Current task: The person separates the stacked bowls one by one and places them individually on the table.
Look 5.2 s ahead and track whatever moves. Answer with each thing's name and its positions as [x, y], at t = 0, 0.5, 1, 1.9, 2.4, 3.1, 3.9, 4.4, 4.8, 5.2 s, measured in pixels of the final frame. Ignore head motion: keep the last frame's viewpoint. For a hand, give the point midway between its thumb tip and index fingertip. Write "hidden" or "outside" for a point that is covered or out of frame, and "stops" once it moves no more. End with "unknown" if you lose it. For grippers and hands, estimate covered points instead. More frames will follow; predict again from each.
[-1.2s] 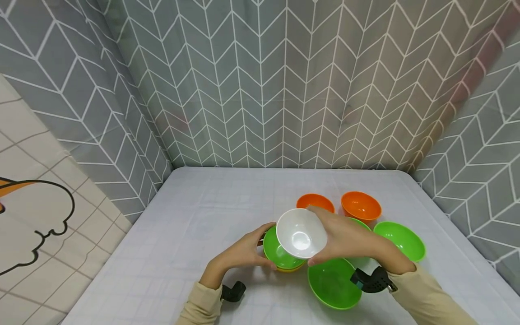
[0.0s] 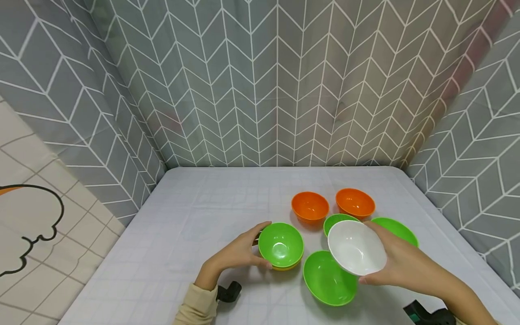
white bowl: [357, 248] [378, 264] [388, 277] [385, 281] stops
right hand: [358, 253] [382, 269] [392, 284] [388, 290] [391, 287] [371, 256] [292, 248] [283, 247] stops

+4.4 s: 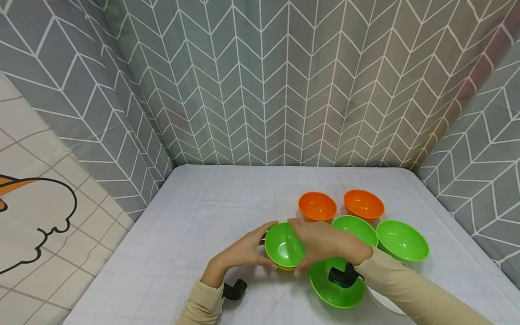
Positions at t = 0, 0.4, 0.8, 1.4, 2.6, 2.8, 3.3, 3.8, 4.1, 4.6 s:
green bowl: [287, 245] [287, 245] [288, 245] [293, 239] [364, 244] [379, 244] [419, 254] [446, 266] [450, 273] [449, 283]
right hand: [290, 248] [287, 247] [288, 249] [293, 248] [363, 249] [380, 248] [420, 258] [447, 276] [456, 283] [456, 293]

